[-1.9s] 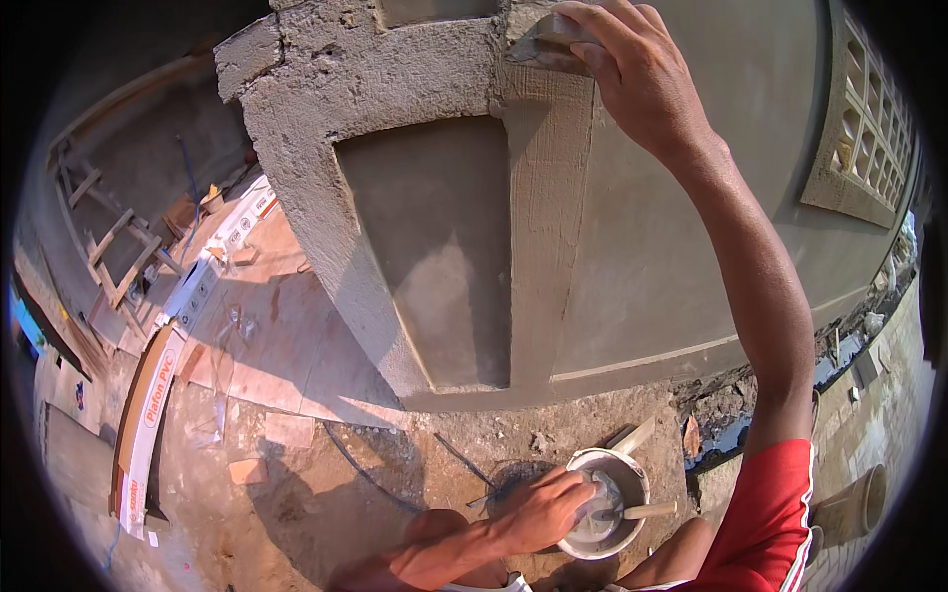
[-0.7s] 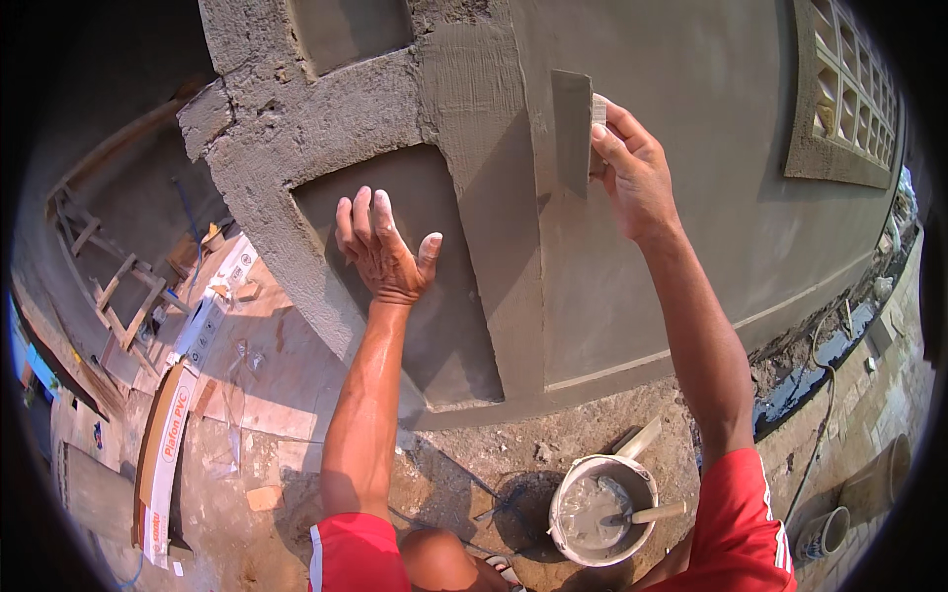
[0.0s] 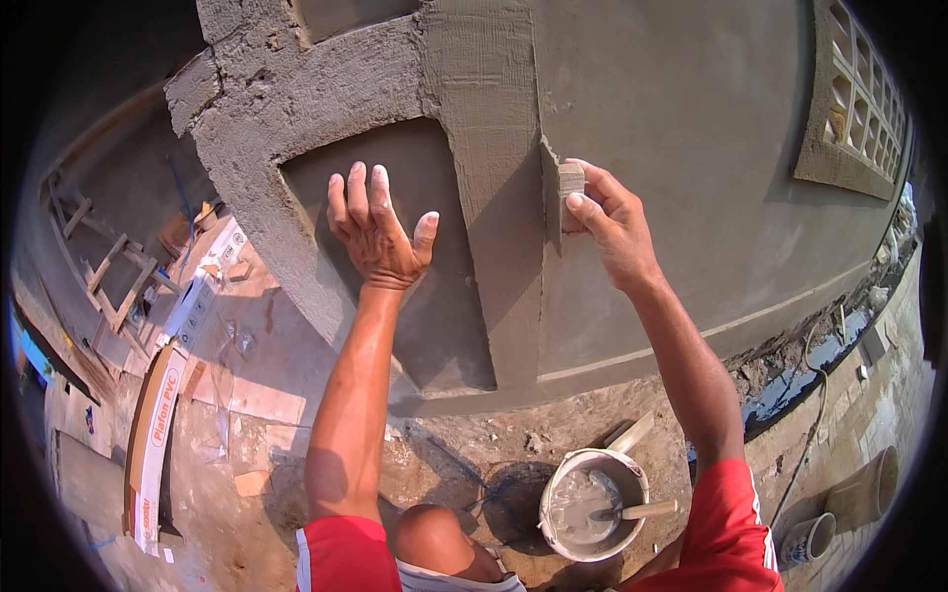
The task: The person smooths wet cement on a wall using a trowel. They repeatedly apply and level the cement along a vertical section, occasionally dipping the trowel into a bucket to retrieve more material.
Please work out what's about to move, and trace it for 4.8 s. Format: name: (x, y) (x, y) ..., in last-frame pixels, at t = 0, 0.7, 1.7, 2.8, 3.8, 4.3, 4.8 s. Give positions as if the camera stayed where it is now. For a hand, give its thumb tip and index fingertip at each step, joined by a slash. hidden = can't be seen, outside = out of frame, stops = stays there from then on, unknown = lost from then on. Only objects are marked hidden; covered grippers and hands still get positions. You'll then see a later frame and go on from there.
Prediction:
small rectangular trowel with wooden block handle: (561, 194) (552, 123) (579, 312) (559, 263) (538, 307) (556, 194) (573, 299)
left hand: (437, 213)/(378, 168) (425, 211)/(365, 166) (417, 207)/(362, 162) (412, 207)/(360, 162) (415, 206)/(357, 161) (413, 206)/(361, 161) (425, 209)/(371, 163)
right hand: (572, 195)/(564, 168) (571, 122)/(559, 97) (602, 312)/(577, 294) (573, 275)/(571, 250) (553, 319)/(549, 295) (573, 213)/(562, 186) (585, 315)/(590, 288)

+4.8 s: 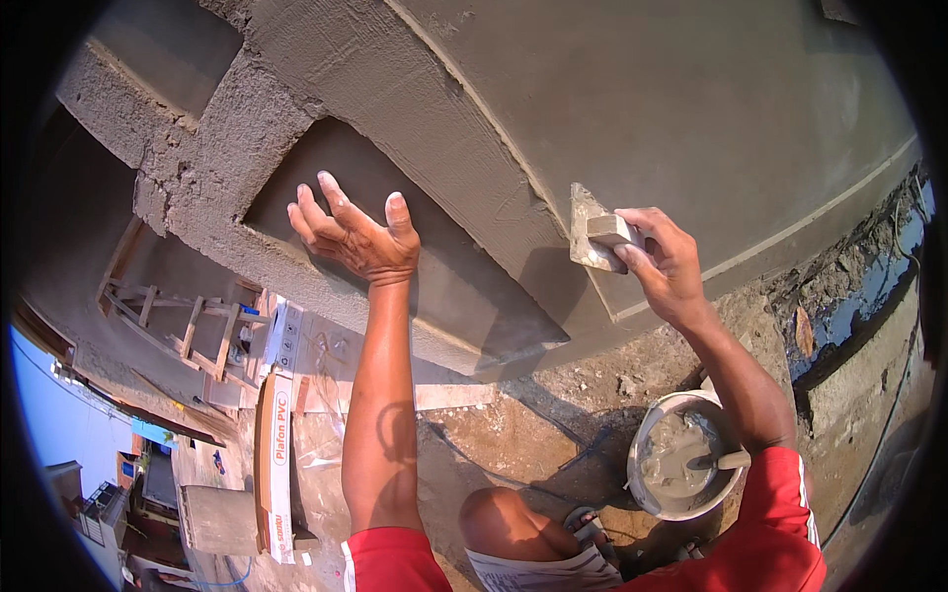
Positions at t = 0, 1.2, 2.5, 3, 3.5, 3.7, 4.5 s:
small rectangular trowel with wooden block handle: (600, 232) (599, 359) (673, 476) (666, 486) (685, 465) (670, 419) (627, 320)
right hand: (622, 247)/(617, 214) (627, 358)/(614, 338) (681, 473)/(679, 464) (675, 480)/(670, 475) (699, 462)/(686, 453) (684, 423)/(671, 406) (646, 326)/(632, 304)

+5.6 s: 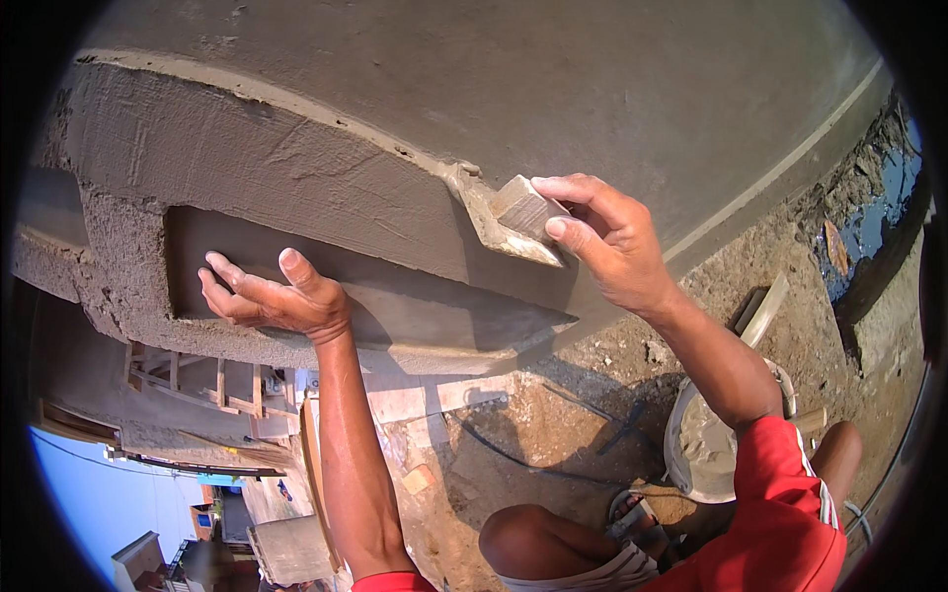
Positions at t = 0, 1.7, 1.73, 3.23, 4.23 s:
small rectangular trowel with wooden block handle: (511, 218) (522, 191) (507, 186) (517, 189) (282, 91)
right hand: (556, 227)/(533, 189) (570, 212)/(550, 161) (555, 210)/(538, 154) (566, 202)/(537, 148) (351, 93)/(306, 41)

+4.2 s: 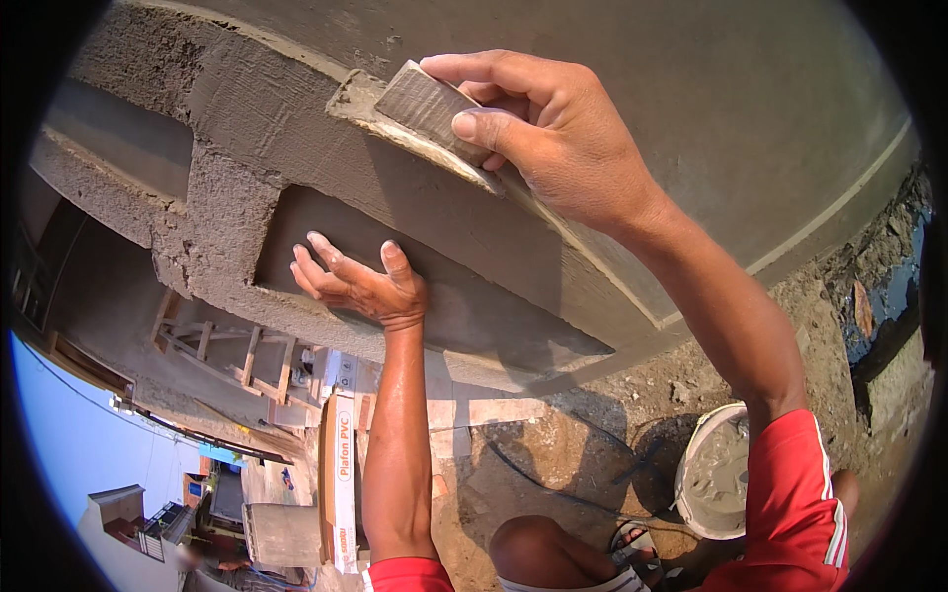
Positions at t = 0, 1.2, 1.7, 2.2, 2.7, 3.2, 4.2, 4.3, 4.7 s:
small rectangular trowel with wooden block handle: (416, 118) (405, 233) (361, 241) (425, 122) (423, 103) (301, 222) (509, 126) (409, 62) (296, 65)
right hand: (474, 134)/(438, 82) (460, 251)/(429, 207) (425, 241)/(393, 189) (471, 135)/(444, 83) (479, 138)/(467, 77) (362, 202)/(332, 171) (544, 141)/(513, 80) (449, 74)/(421, 21) (336, 60)/(318, 24)

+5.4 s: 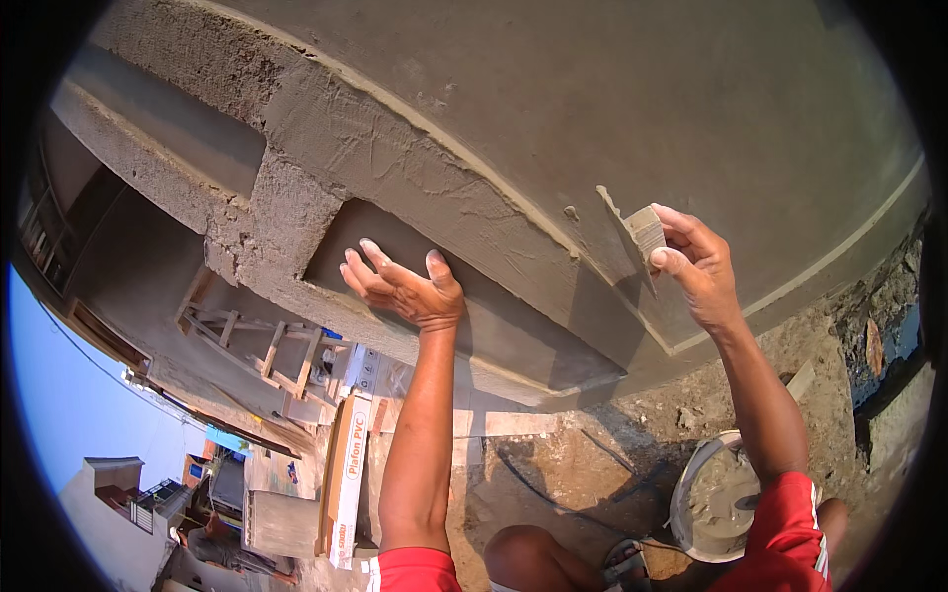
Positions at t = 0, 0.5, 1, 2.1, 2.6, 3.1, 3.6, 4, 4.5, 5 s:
small rectangular trowel with wooden block handle: (634, 240) (586, 256) (626, 260) (394, 113) (528, 252) (584, 225) (406, 60) (456, 116) (635, 291) (339, 134)
left hand: (432, 250)/(362, 244) (435, 249)/(363, 243) (436, 249)/(365, 241) (451, 243)/(377, 235) (448, 243)/(377, 233) (443, 247)/(373, 236) (450, 243)/(376, 235) (449, 243)/(376, 236) (433, 253)/(365, 242) (443, 247)/(371, 238)
right hand: (656, 256)/(648, 211) (613, 268)/(600, 232) (648, 275)/(642, 228) (462, 113)/(401, 95) (567, 258)/(532, 255) (601, 246)/(587, 195) (405, 51)/(405, 14) (467, 118)/(458, 71) (651, 296)/(642, 256) (377, 110)/(338, 104)

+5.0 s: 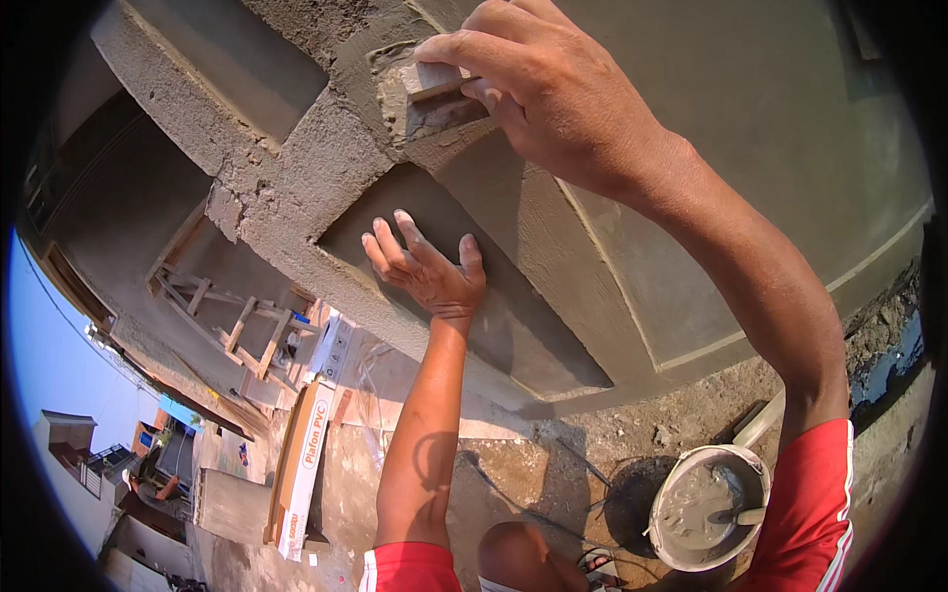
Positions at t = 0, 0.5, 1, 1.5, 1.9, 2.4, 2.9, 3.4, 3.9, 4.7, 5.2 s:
small rectangular trowel with wooden block handle: (424, 87) (559, 267) (639, 313) (579, 196) (642, 330) (684, 364) (666, 394) (643, 374) (663, 405) (661, 379) (684, 374)
left hand: (467, 234)/(393, 212) (460, 232)/(390, 209) (453, 234)/(385, 211) (457, 232)/(387, 210) (450, 235)/(382, 209) (443, 229)/(372, 210) (449, 224)/(377, 205) (449, 224)/(373, 205) (454, 222)/(383, 200) (462, 221)/(391, 199) (450, 222)/(380, 202)
right hand: (470, 75)/(432, 57) (592, 278)/(566, 273) (654, 323)/(646, 290) (603, 214)/(589, 165) (657, 340)/(649, 311) (693, 368)/(690, 346) (664, 395)/(672, 385) (637, 379)/(649, 380) (665, 411)/(670, 395) (668, 381)/(670, 366) (694, 378)/(693, 361)

